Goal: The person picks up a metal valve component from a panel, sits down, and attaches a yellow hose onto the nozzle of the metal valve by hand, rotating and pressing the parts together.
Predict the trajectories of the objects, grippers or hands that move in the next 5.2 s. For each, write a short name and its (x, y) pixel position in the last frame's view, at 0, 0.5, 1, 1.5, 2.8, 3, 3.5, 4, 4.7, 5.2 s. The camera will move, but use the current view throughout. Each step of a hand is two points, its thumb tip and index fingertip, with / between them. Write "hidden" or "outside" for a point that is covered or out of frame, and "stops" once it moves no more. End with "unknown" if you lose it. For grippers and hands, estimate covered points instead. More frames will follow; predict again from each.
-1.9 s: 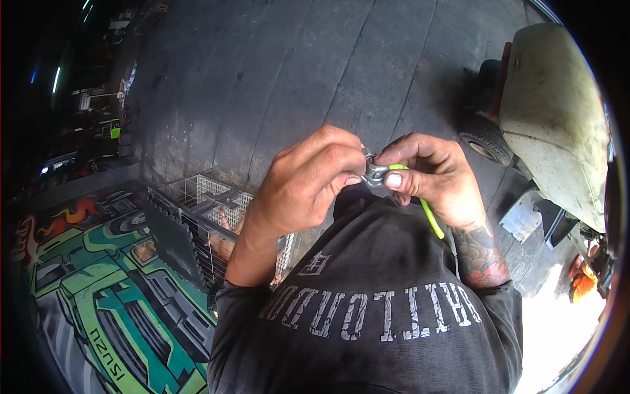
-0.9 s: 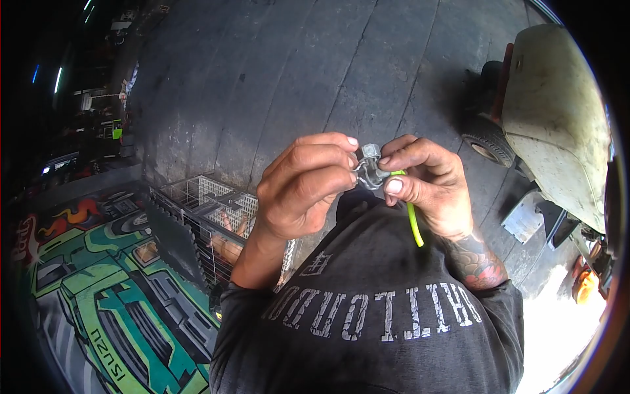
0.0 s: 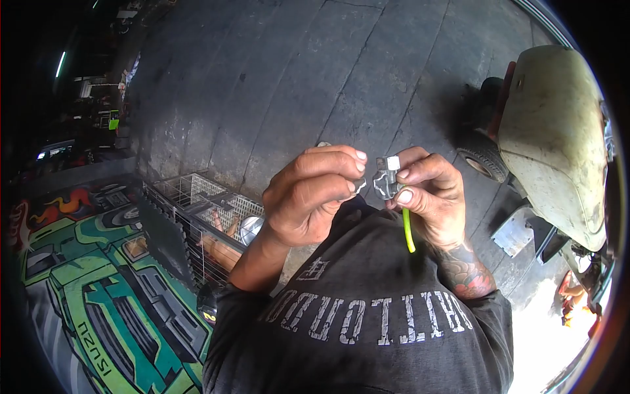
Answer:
metal valve with yellow hose: (387, 182) (380, 159) (400, 161) (407, 162) (418, 328) (415, 319) (416, 301) (410, 290) (412, 245) (376, 140)
small flat metal piece: (359, 184) (339, 157) hidden hidden hidden hidden hidden hidden hidden hidden
left hand: (361, 191)/(349, 183) (333, 159)/(323, 151) (307, 186)/(306, 185) (295, 142)/(293, 143) (428, 251)/(431, 243) (422, 290)/(428, 282) (404, 308)/(421, 296) (397, 294)/(424, 279) (399, 250)/(426, 227) (361, 147)/(385, 117)
right hand: (401, 198)/(404, 179) (390, 175)/(395, 156) (453, 182)/(455, 186) (402, 159)/(404, 159) (412, 339)/(422, 322) (408, 327)/(420, 318) (398, 306)/(417, 303) (395, 301)/(412, 295) (395, 274)/(414, 261) (374, 180)/(388, 166)

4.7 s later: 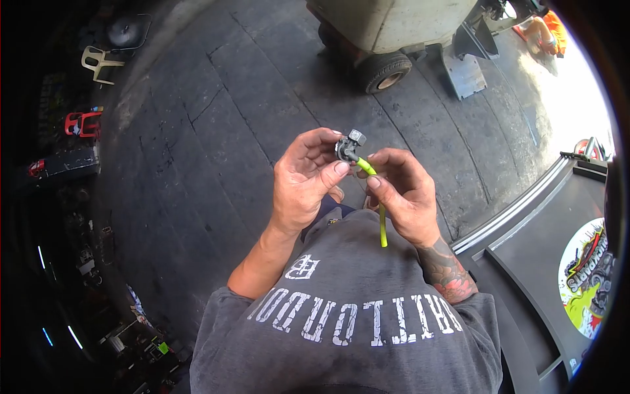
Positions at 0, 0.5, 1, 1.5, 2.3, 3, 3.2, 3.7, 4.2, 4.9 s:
metal valve with yellow hose: (349, 152) (258, 142) (154, 146) (137, 102) (114, 49) (125, 30) (127, 27) (136, 28) (151, 2) outside
left hand: (345, 164)/(337, 133) (255, 155)/(247, 128) (156, 160)/(152, 144) (134, 104)/(141, 97) (113, 50)/(116, 48) (124, 30)/(124, 30) (125, 27)/(126, 29) (136, 26)/(136, 30) (151, 1)/(151, 4) outside
right hand: (372, 180)/(371, 158) (281, 157)/(281, 143) (158, 147)/(162, 143) (139, 95)/(142, 97) (220, 21)/(224, 21) outside/(152, 0) (144, 7)/(145, 8) (135, 27)/(135, 29) (149, 2)/(150, 4) outside

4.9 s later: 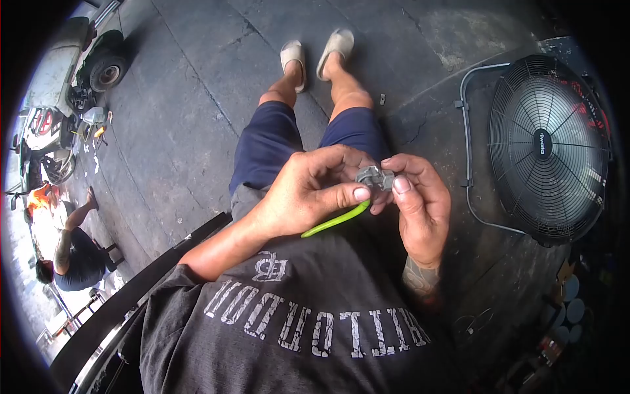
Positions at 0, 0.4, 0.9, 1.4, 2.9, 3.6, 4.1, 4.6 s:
metal valve with yellow hose: (373, 179) (340, 166) (326, 147) (344, 135) (357, 121) (360, 127) stops
left hand: (366, 194)/(371, 172) (327, 179)/(336, 161) (309, 148)/(321, 144) (327, 130)/(341, 131) (343, 129)/(348, 117) (352, 133)/(353, 120) (343, 136)/(348, 127) (340, 127)/(346, 124)
right hand: (399, 180)/(389, 163) (355, 163)/(349, 150) (335, 136)/(329, 129) (355, 126)/(348, 120) (377, 109)/(359, 108) (384, 117)/(359, 116) (380, 119)/(357, 118) (378, 118)/(355, 117)

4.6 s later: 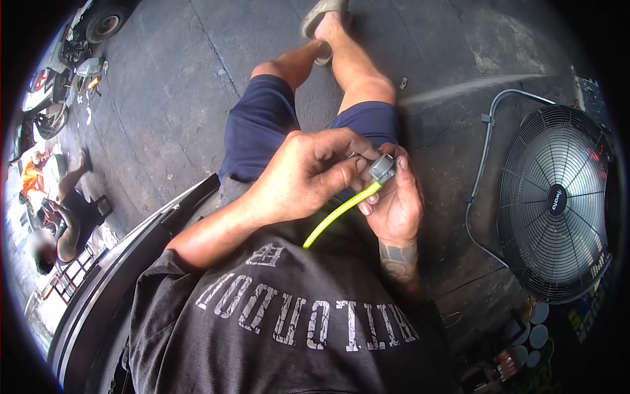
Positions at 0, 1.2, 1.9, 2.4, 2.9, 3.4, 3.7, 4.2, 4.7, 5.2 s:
metal valve with yellow hose: (382, 170) (378, 170) (380, 163) (368, 173) (362, 178) (362, 180) (351, 191) (358, 188) (363, 174) (362, 148)
left hand: (361, 167)/(369, 158) (348, 172)/(368, 165) (362, 175)/(365, 149) (344, 178)/(348, 167) (343, 169)/(345, 166) (352, 174)/(347, 173) (340, 189)/(340, 183) (337, 185)/(340, 180) (345, 152)/(350, 160) (346, 155)/(347, 130)
right hand: (409, 159)/(382, 148) (408, 160)/(382, 149) (384, 174)/(386, 150) (370, 170)/(371, 156) (365, 166)/(365, 165) (366, 174)/(366, 168) (347, 184)/(356, 175) (354, 184)/(362, 178) (370, 185)/(371, 166) (374, 164)/(379, 140)

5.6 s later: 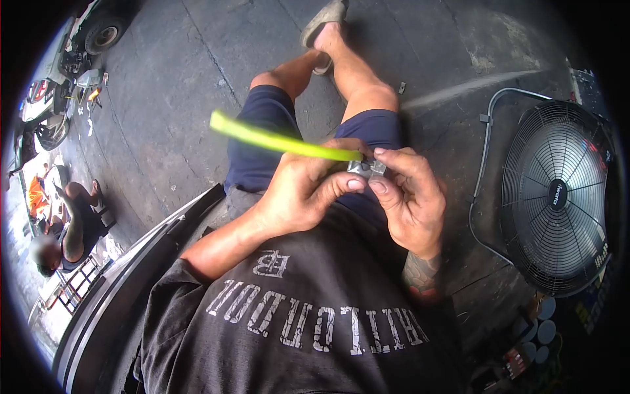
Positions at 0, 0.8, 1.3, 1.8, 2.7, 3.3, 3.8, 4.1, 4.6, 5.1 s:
metal valve with yellow hose: (364, 167) (365, 168) (370, 166) (368, 185) (371, 179) (366, 182) (372, 172) (368, 177) (371, 173) (375, 175)
left hand: (362, 185)/(361, 150) (371, 190)/(371, 155) (366, 184)/(368, 150) (361, 201)/(368, 169) (367, 198)/(371, 162) (364, 200)/(365, 169) (367, 193)/(370, 156) (363, 195)/(367, 163) (371, 190)/(376, 160) (370, 191)/(374, 161)
right hand: (375, 177)/(380, 156) (386, 170)/(379, 154) (382, 174)/(385, 160) (373, 195)/(381, 179) (380, 189)/(387, 175) (372, 196)/(379, 186) (381, 183)/(387, 167) (377, 187)/(380, 176) (380, 186)/(388, 173) (380, 189)/(392, 181)

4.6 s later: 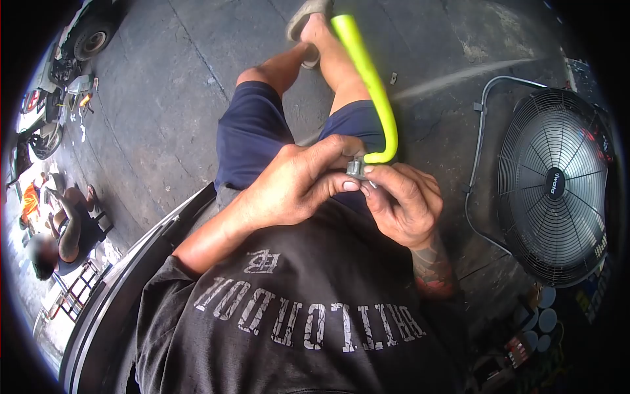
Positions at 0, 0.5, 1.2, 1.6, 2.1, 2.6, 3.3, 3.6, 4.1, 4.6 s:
metal valve with yellow hose: (356, 166) (362, 169) (358, 153) (360, 151) (357, 159) (362, 155) (364, 160) (367, 158) (360, 176) (368, 176)
left hand: (358, 185)/(361, 153) (356, 185)/(360, 154) (352, 168)/(354, 140) (351, 169)/(358, 134) (357, 181)/(352, 149) (358, 177)/(351, 145) (370, 181)/(351, 155) (370, 185)/(349, 154) (365, 215)/(342, 172) (374, 216)/(347, 179)
right hand: (367, 180)/(373, 166) (367, 183)/(378, 175) (364, 186)/(380, 184) (368, 180)/(383, 155) (367, 172)/(374, 160) (366, 171)/(375, 152) (370, 174)/(384, 159) (369, 178)/(383, 159) (363, 191)/(376, 171) (367, 193)/(382, 180)

